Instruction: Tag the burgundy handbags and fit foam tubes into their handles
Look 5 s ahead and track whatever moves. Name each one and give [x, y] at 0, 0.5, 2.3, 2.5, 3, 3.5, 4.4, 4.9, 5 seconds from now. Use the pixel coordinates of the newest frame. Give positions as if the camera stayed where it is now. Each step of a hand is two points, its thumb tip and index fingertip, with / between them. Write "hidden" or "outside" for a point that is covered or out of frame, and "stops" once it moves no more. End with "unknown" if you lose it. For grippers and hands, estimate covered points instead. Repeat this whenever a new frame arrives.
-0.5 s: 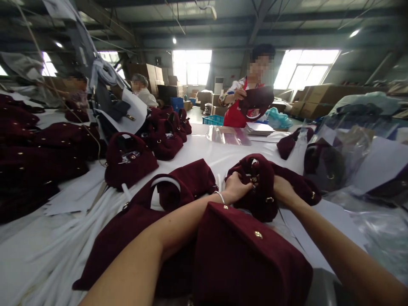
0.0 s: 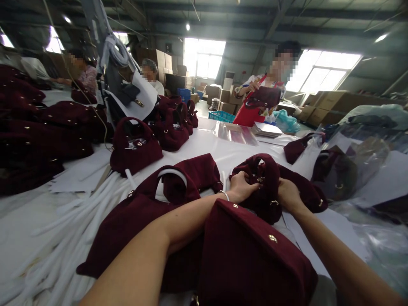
left hand: [261, 185]/[252, 179] [259, 184]/[248, 180] [257, 184]/[249, 182] [254, 185]/[247, 183] [256, 185]/[247, 183] [258, 185]/[248, 183] [257, 188]/[248, 184] [226, 159]/[230, 158] [201, 156]/[205, 156]

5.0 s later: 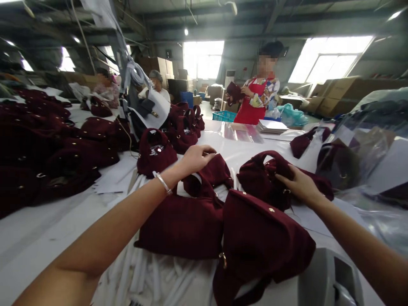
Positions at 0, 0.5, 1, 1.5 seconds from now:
left hand: [216, 157]/[219, 157] [184, 176]/[182, 176] [108, 181]/[121, 165] unknown
right hand: [274, 175]/[279, 165] [293, 224]/[283, 209] outside/[301, 255] unknown

